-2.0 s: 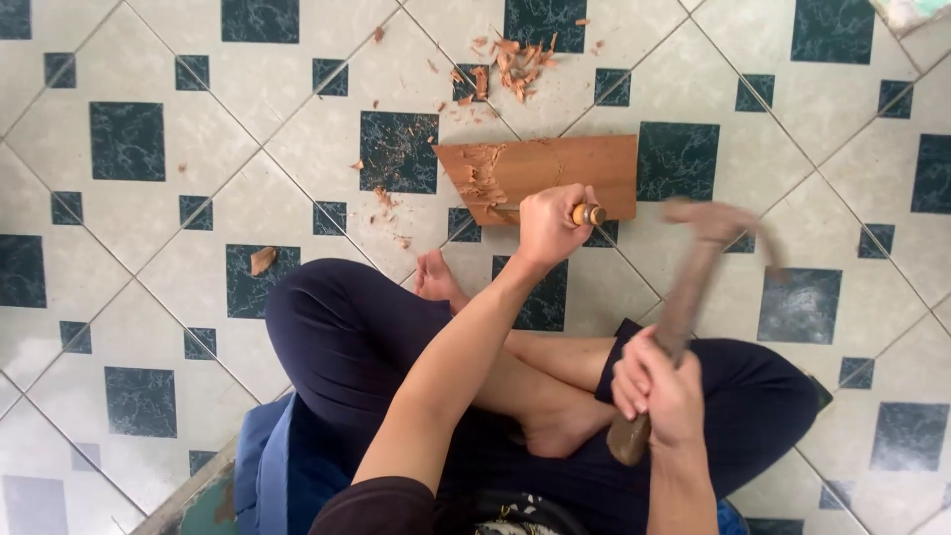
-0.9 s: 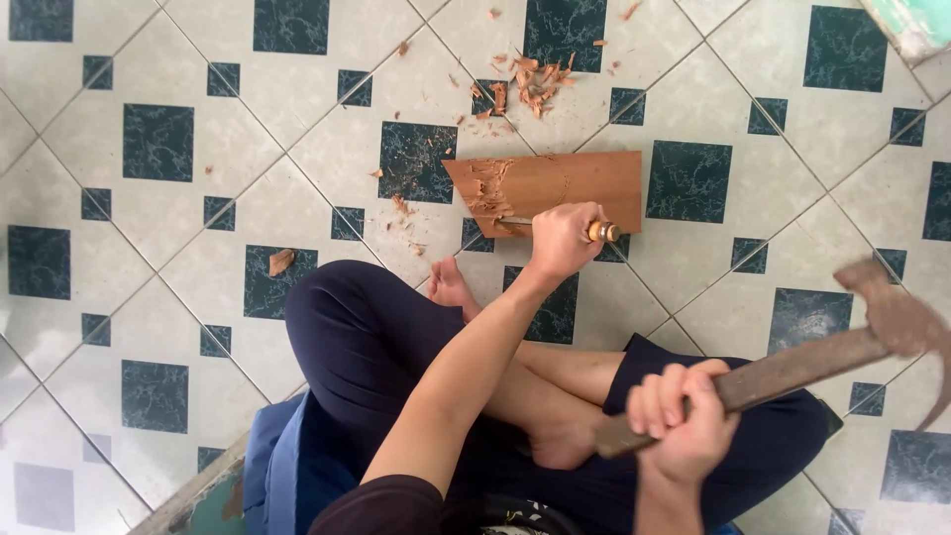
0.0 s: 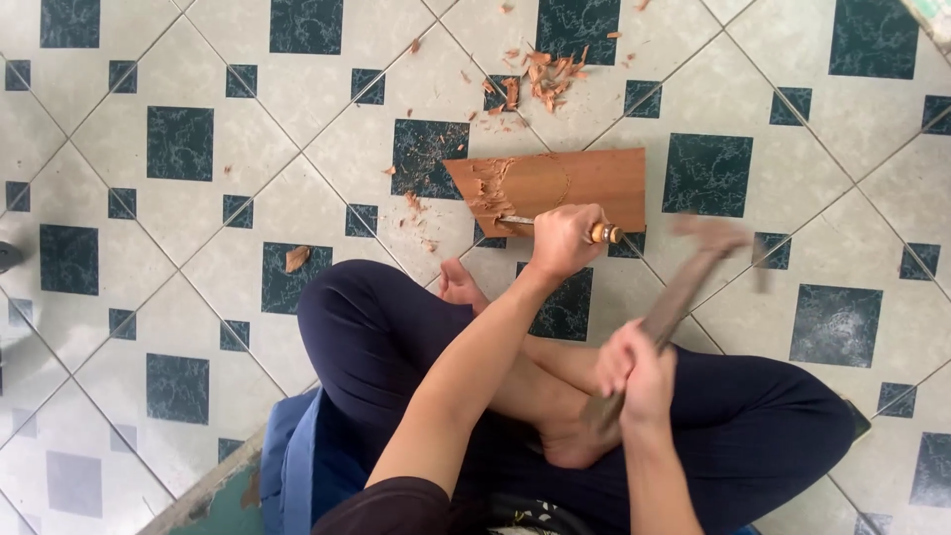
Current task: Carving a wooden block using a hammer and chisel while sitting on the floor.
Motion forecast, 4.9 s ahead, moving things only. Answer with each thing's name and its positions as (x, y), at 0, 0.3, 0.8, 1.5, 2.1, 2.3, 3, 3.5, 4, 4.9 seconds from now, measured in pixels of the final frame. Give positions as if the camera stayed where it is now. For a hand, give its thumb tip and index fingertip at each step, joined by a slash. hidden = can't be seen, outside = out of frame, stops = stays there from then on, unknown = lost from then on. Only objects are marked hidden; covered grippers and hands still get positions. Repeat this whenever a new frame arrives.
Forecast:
claw hammer with wooden handle: (676, 302) (705, 155) (675, 164) (681, 162) (683, 164) (681, 163) (678, 170) (654, 362) (679, 349) (706, 325)
chisel with orange wooden handle: (560, 227) (575, 247) (580, 237) (446, 143) (507, 183) (521, 189) (574, 237) (582, 236) (573, 232) (564, 229)
reddish-brown wooden block: (553, 192) (572, 190) (554, 192) (566, 195) (571, 194) (568, 192) (568, 194) (583, 210) stops
left hand: (601, 230)/(591, 233) (610, 263)/(597, 261) (618, 233)/(608, 244) (443, 100)/(449, 131) (525, 146)/(516, 187) (551, 153)/(533, 192) (618, 244)/(595, 248) (616, 250)/(614, 245) (607, 243)/(603, 242) (608, 238)/(595, 241)
right hand: (632, 322)/(635, 373) (661, 181)/(658, 221) (636, 187)/(628, 221) (642, 187)/(635, 201) (645, 180)/(631, 220) (644, 181)/(630, 221) (638, 188)/(629, 228) (625, 383)/(620, 396) (628, 367)/(622, 382) (665, 336)/(665, 356)

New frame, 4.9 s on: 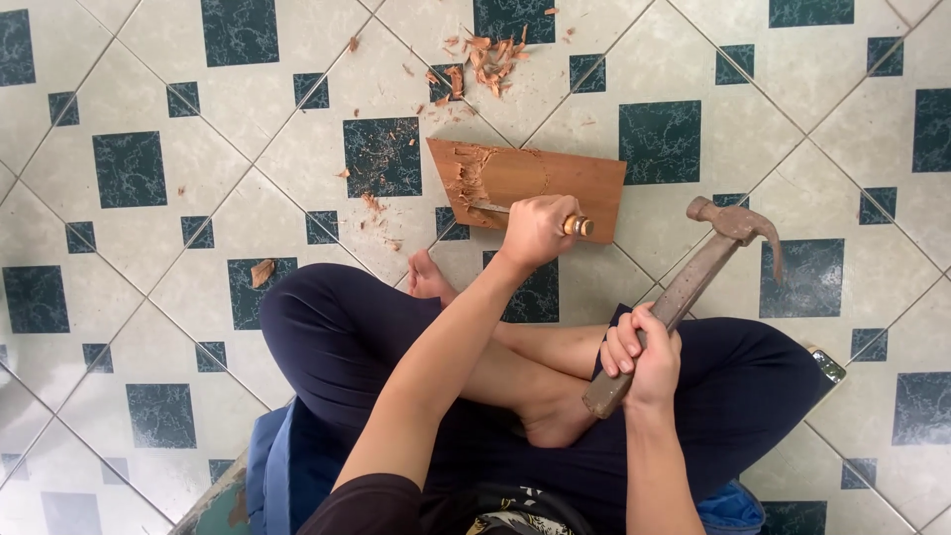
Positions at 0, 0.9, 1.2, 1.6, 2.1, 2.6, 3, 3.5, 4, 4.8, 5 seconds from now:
claw hammer with wooden handle: (681, 293) (747, 350) (662, 317) (702, 327) (715, 325) (763, 341) (630, 317) (663, 323) (643, 307) (619, 212) (618, 210)
chisel with orange wooden handle: (535, 217) (538, 215) (535, 215) (538, 216) (529, 216) (525, 214) (518, 212) (517, 212) (518, 213) (439, 189) (427, 178)
reddish-brown wooden block: (529, 189) (529, 189) (529, 189) (529, 189) (529, 189) (529, 189) (529, 189) (529, 189) (529, 189) (528, 210) (525, 209)
left hand: (580, 220)/(566, 225) (571, 219)/(569, 221) (573, 221)/(568, 221) (574, 222)/(569, 221) (566, 221)/(558, 223) (561, 220)/(556, 219) (554, 218)/(546, 217) (555, 220)/(546, 218) (559, 222)/(547, 219) (452, 152)/(456, 186) (448, 140)/(442, 175)
right hand: (642, 309)/(645, 329) (665, 362)/(663, 376) (614, 342)/(612, 359) (641, 354)/(642, 366) (652, 352)/(650, 367) (678, 350)/(672, 360) (591, 344)/(588, 356) (606, 341)/(604, 352) (610, 324)/(611, 343) (593, 221)/(573, 245) (591, 218)/(570, 243)

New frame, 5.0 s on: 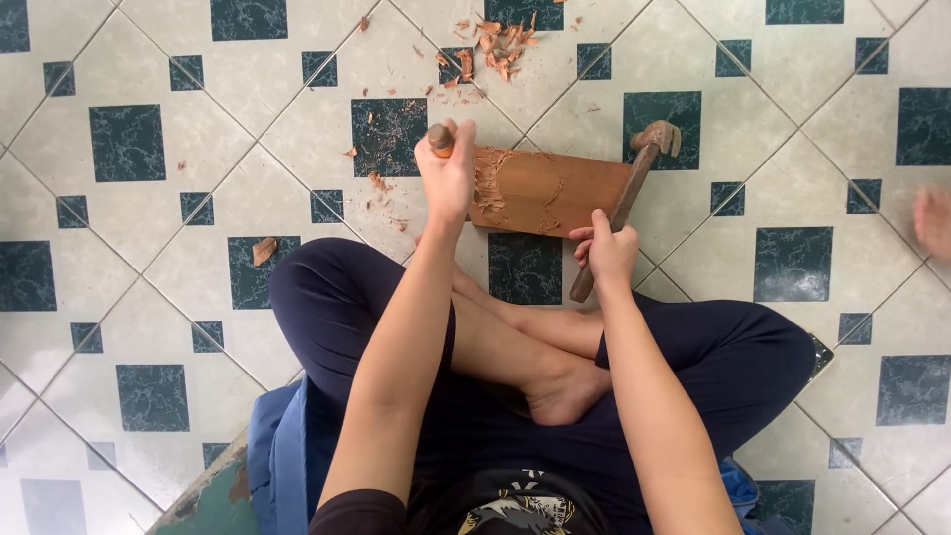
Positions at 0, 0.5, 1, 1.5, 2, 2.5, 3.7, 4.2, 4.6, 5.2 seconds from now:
claw hammer with wooden handle: (627, 201) (632, 200) (634, 200) (634, 189) (644, 182) (638, 196) (656, 294) (615, 327) (621, 363) (681, 361)
chisel with orange wooden handle: (444, 160) (443, 207) (447, 209) (444, 207) (471, 174) (478, 169) (550, 258) (462, 294) (416, 276) (439, 252)
reddish-brown wooden block: (542, 193) (546, 191) (551, 191) (545, 191) (553, 180) (556, 180) (582, 266) (512, 219) stops
left hand: (467, 124)/(460, 157) (502, 209)/(463, 199) (499, 202)/(465, 195) (505, 200)/(463, 191) (517, 143)/(487, 180) (521, 134)/(495, 179) (600, 243)/(572, 257) (485, 272)/(478, 297) (435, 269)/(434, 282) (457, 236)/(460, 244)
right hand: (600, 208)/(579, 233) (605, 208)/(589, 228) (609, 205)/(582, 230) (609, 198)/(586, 223) (613, 196)/(583, 222) (607, 204)/(592, 242) (632, 292)/(622, 311) (591, 331)/(592, 372) (597, 385)/(590, 385) (653, 369)/(647, 390)

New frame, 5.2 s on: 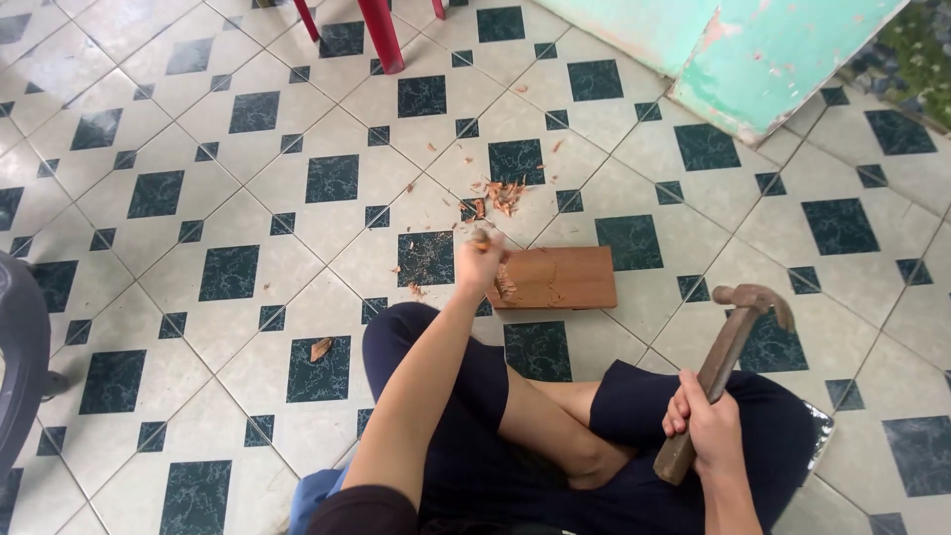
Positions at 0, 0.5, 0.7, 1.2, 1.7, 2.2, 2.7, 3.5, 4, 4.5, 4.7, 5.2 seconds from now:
claw hammer with wooden handle: (716, 367) (645, 301) (679, 294) (725, 307) (719, 304) (715, 307) (674, 309) (663, 303) (785, 323) (651, 309) (702, 313) (679, 301)
chisel with orange wooden handle: (480, 253) (492, 219) (507, 192) (528, 198) (528, 196) (563, 218) (588, 224) (577, 217) (574, 219) (562, 217) (561, 216) (550, 219)
left hand: (498, 238)/(499, 246) (518, 186)/(514, 231) (541, 158)/(539, 194) (570, 165)/(546, 201) (563, 164)/(544, 202) (619, 207)/(584, 228) (638, 237)/(608, 230) (614, 215)/(603, 215) (607, 217)/(601, 221) (595, 211)/(587, 218) (597, 213)/(588, 218) (582, 215)/(576, 219)
right hand: (687, 374)/(680, 394) (617, 322)/(619, 339) (646, 313)/(644, 330) (684, 320)/(677, 341) (676, 319)/(668, 342) (674, 322)/(665, 346) (644, 331)/(643, 355) (635, 324)/(645, 357) (705, 339)/(701, 366) (622, 327)/(640, 379) (646, 324)/(646, 369) (637, 321)/(641, 371)

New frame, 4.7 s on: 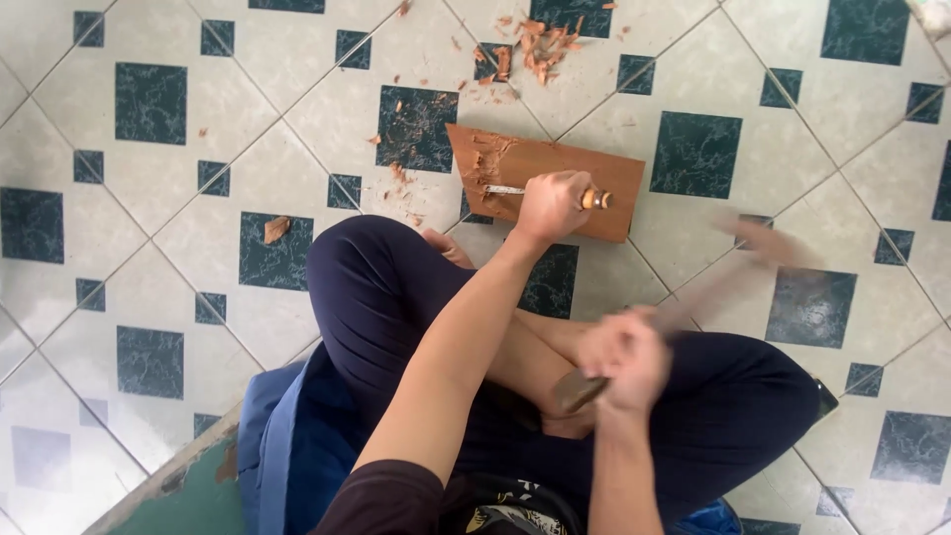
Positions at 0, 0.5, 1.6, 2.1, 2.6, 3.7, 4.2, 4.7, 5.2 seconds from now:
claw hammer with wooden handle: (691, 300) (669, 287) (637, 288) (643, 290) (608, 178) (630, 191) (657, 192) (656, 214) (644, 209)
chisel with orange wooden handle: (550, 195) (537, 197) (537, 195) (523, 189) (501, 172) (452, 184) (460, 182) (478, 183) (482, 177)
reddish-brown wooden block: (545, 183) (545, 183) (545, 183) (545, 183) (521, 186) (518, 204) (539, 206) (552, 207) (544, 208)
left hand: (586, 194)/(577, 199) (571, 195)/(564, 199) (569, 196)/(563, 198) (564, 194)/(550, 188) (539, 173)/(515, 179) (492, 187)/(476, 176) (506, 182)/(485, 180) (513, 199)/(507, 183) (497, 211)/(501, 200)
right hand: (633, 309)/(630, 356) (625, 306)/(626, 357) (604, 310)/(612, 332) (604, 308)/(609, 331) (582, 184)/(567, 214) (604, 193)/(585, 222) (629, 204)/(614, 221) (630, 219)/(635, 242) (620, 218)/(615, 233)

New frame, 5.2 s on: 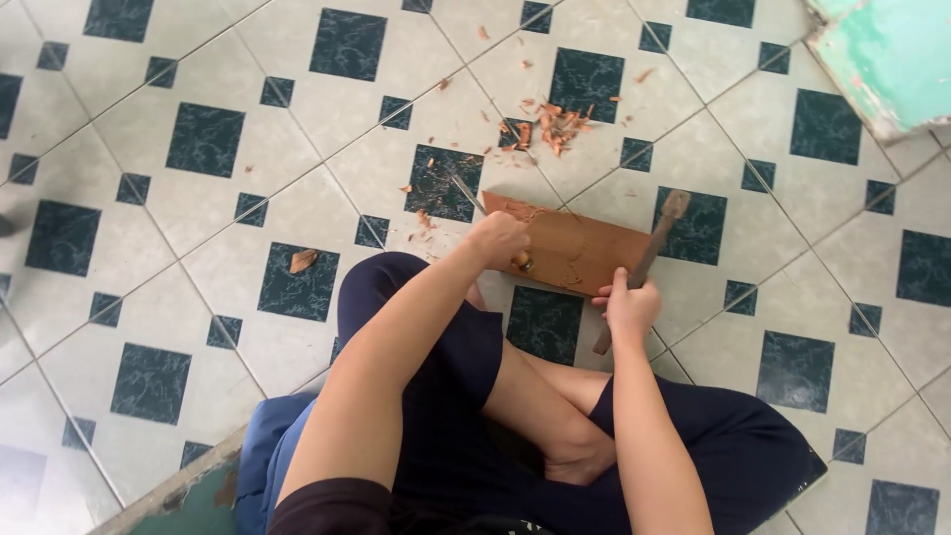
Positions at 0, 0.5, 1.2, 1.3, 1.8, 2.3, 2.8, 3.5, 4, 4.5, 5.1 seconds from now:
chisel with orange wooden handle: (493, 223) (479, 230) (484, 228) (491, 225) (480, 223) (481, 185) (478, 226) (475, 227) (477, 239) (489, 200) (483, 237)
left hand: (505, 255)/(510, 245) (503, 238)/(505, 243) (497, 254)/(513, 251) (498, 255)/(513, 252) (493, 245)/(514, 248) (516, 183)/(532, 169) (493, 248)/(509, 248) (485, 248)/(506, 247) (505, 270)/(508, 245) (516, 189)/(536, 133) (503, 273)/(512, 254)
right hand: (623, 269)/(617, 284) (619, 269)/(613, 282) (621, 258)/(598, 276) (618, 261)/(600, 277) (612, 260)/(602, 273) stops

